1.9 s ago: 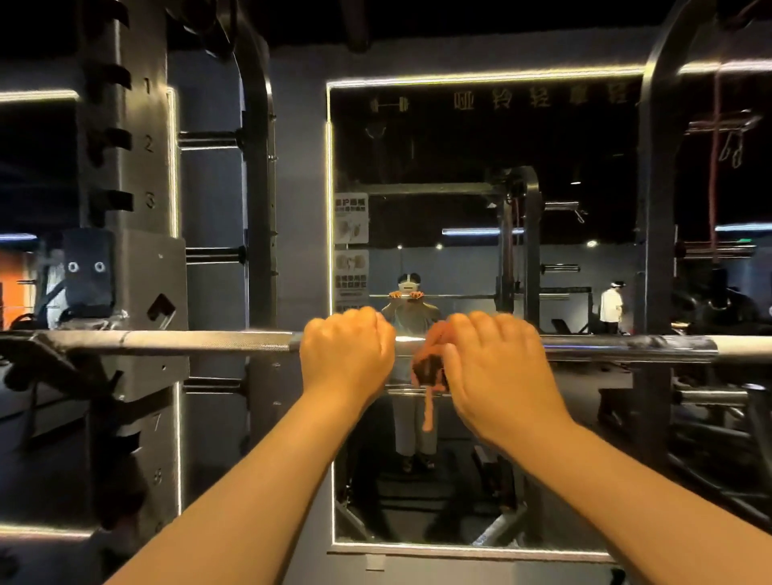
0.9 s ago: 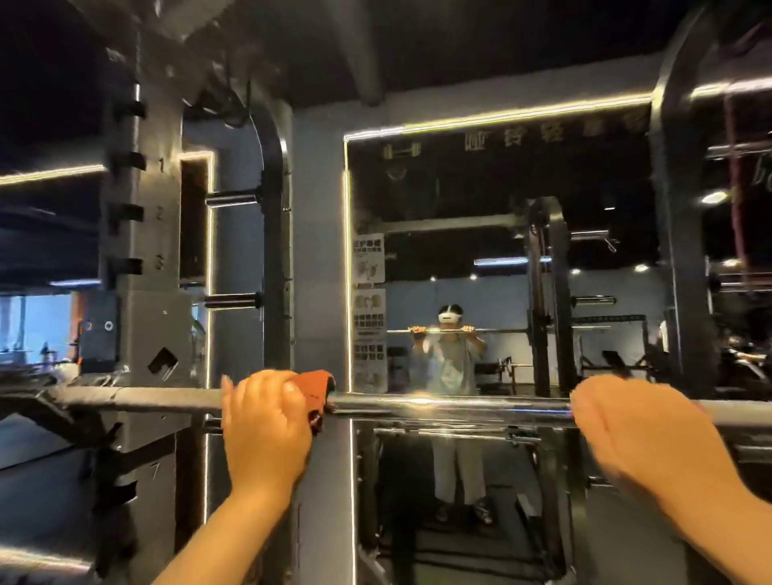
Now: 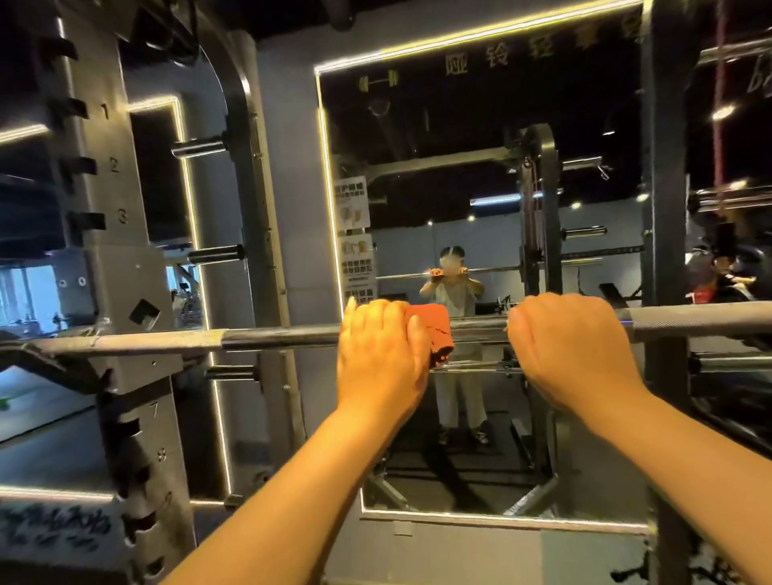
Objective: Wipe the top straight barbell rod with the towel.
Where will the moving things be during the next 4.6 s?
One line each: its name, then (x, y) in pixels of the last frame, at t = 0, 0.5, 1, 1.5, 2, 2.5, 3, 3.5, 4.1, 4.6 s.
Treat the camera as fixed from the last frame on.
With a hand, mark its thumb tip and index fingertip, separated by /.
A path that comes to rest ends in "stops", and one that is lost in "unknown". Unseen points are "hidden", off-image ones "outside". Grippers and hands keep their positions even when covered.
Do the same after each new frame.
orange and black towel: (432, 330) (472, 328) (485, 312) (465, 305) (463, 341) (461, 375) (472, 380) (475, 393) (477, 384) (467, 380)
left hand: (416, 317)/(408, 321) (458, 315)/(443, 314) (477, 298)/(457, 321) (471, 338)/(459, 306) (478, 310)/(469, 323) (484, 275)/(467, 293) (482, 306)/(464, 310) (470, 307)/(463, 316) (470, 293)/(455, 325) (470, 286)/(451, 324)
right hand: (515, 307)/(537, 337) (514, 302)/(535, 333) (515, 303)/(536, 333) (490, 292)/(506, 318) (496, 292)/(514, 323) stops

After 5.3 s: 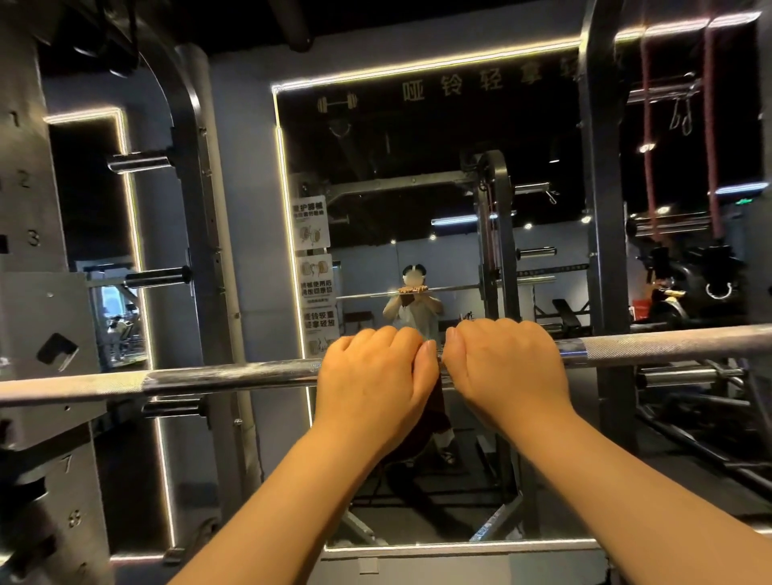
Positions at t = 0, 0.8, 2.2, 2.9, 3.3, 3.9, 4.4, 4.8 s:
orange and black towel: (422, 428) (368, 423) (406, 427) (431, 400) (411, 396) (436, 438) (444, 391) (488, 424)
left hand: (427, 339)/(413, 361) (355, 333)/(345, 369) (403, 359)/(393, 347) (414, 324)/(404, 344) (383, 385)/(374, 354) (445, 335)/(430, 320) (387, 316)/(388, 323) (450, 327)/(438, 332)
right hand: (451, 326)/(470, 357) (451, 325)/(471, 359) (459, 335)/(463, 353) (446, 324)/(452, 344) (451, 326)/(460, 340) (440, 358)/(423, 307) (476, 364)/(463, 336) (469, 330)/(488, 351)

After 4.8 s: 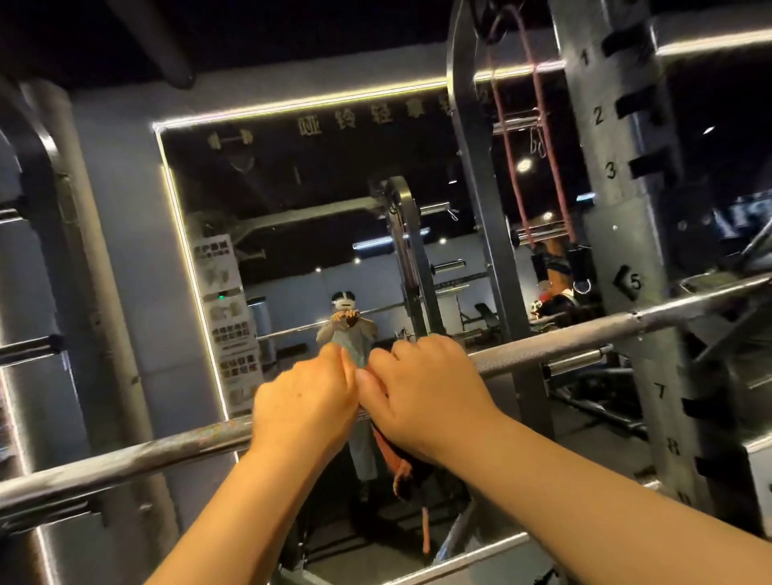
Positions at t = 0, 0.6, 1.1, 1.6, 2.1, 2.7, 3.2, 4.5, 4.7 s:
orange and black towel: (393, 461) (394, 452) (389, 445) (401, 430) (423, 406) (418, 409) (413, 402) (419, 454) (410, 446)
right hand: (362, 367)/(387, 383) (374, 363)/(391, 379) (378, 377)/(389, 383) (382, 353)/(406, 381) (408, 329)/(435, 371) (409, 348)/(429, 380) (407, 355)/(429, 375) (378, 368)/(407, 379) (378, 360)/(405, 383)

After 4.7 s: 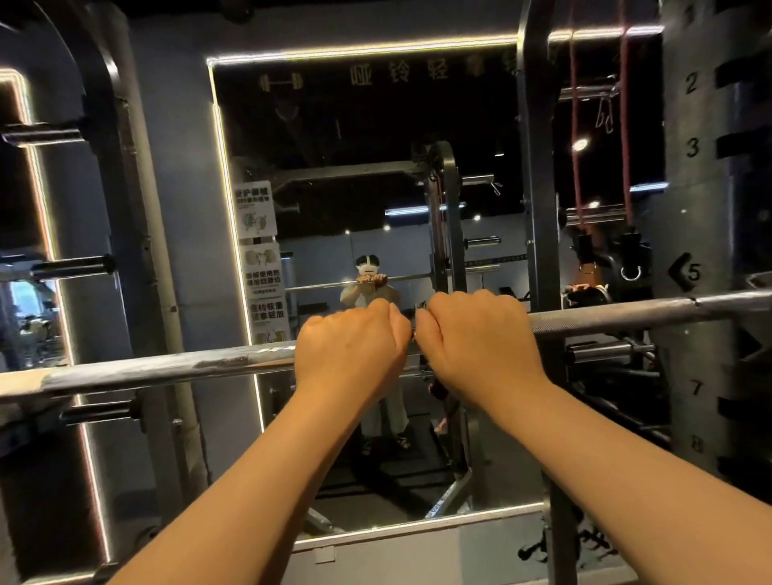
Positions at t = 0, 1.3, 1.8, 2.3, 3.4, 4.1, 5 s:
orange and black towel: (442, 392) (447, 341) (505, 364) (509, 356) (528, 346) (526, 339) (553, 328)
left hand: (386, 309)/(378, 324) (386, 302)/(373, 328) (383, 311)/(374, 329) (456, 315)/(446, 326) (456, 310)/(445, 327) (480, 314)/(473, 325) (494, 306)/(474, 318)
right hand: (421, 308)/(443, 335) (444, 324)/(461, 330) (502, 300)/(520, 330) (499, 297)/(520, 331) (532, 290)/(547, 326) (537, 291)/(545, 319) (556, 327)/(555, 308)

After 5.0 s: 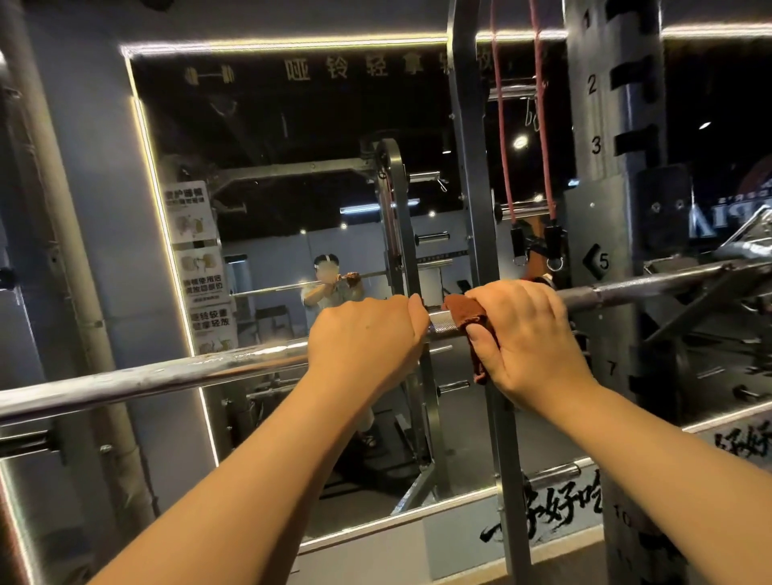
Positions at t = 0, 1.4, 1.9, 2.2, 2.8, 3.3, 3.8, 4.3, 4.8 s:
orange and black towel: (470, 323) (536, 325) (559, 323) (528, 342) (433, 356) (363, 374) (318, 367) (311, 368) (311, 361)
left hand: (412, 306)/(394, 318) (407, 309)/(391, 324) (409, 301)/(393, 330) (407, 307)/(392, 329) (333, 330)/(321, 342) (246, 345)/(232, 348) (232, 342)/(229, 353) (181, 345)/(188, 357) (178, 339)/(194, 360)
right hand: (471, 323)/(473, 304) (539, 287)/(535, 294) (557, 270)/(555, 294) (536, 283)/(530, 302) (422, 306)/(434, 330) (345, 326)/(362, 339) (303, 342)/(320, 337) (297, 335)/(319, 339) (302, 330)/(331, 334)

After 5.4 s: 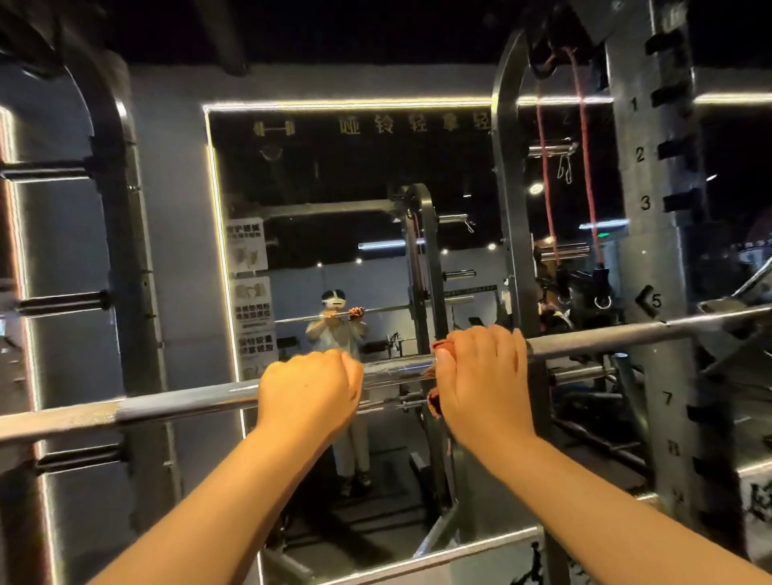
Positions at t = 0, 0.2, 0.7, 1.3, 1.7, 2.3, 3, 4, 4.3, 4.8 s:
orange and black towel: (439, 374) (446, 369) (452, 371) (455, 372) (386, 388) (409, 365) (413, 374) (338, 404) (275, 401) (231, 410)
left hand: (344, 354)/(335, 375) (353, 344)/(347, 368) (356, 342)/(346, 371) (338, 351)/(324, 367) (318, 350)/(302, 365) (318, 347)/(303, 374) (323, 363)/(308, 361) (165, 389)/(146, 403) (168, 384)/(148, 405) (105, 388)/(83, 418)
right hand: (445, 352)/(450, 355) (436, 351)/(452, 357) (453, 344)/(466, 353) (463, 343)/(471, 354) (382, 355)/(399, 364) (407, 356)/(414, 356) (420, 355)/(424, 363) (344, 350)/(358, 371) (257, 383)/(288, 372) (217, 388)/(256, 376)

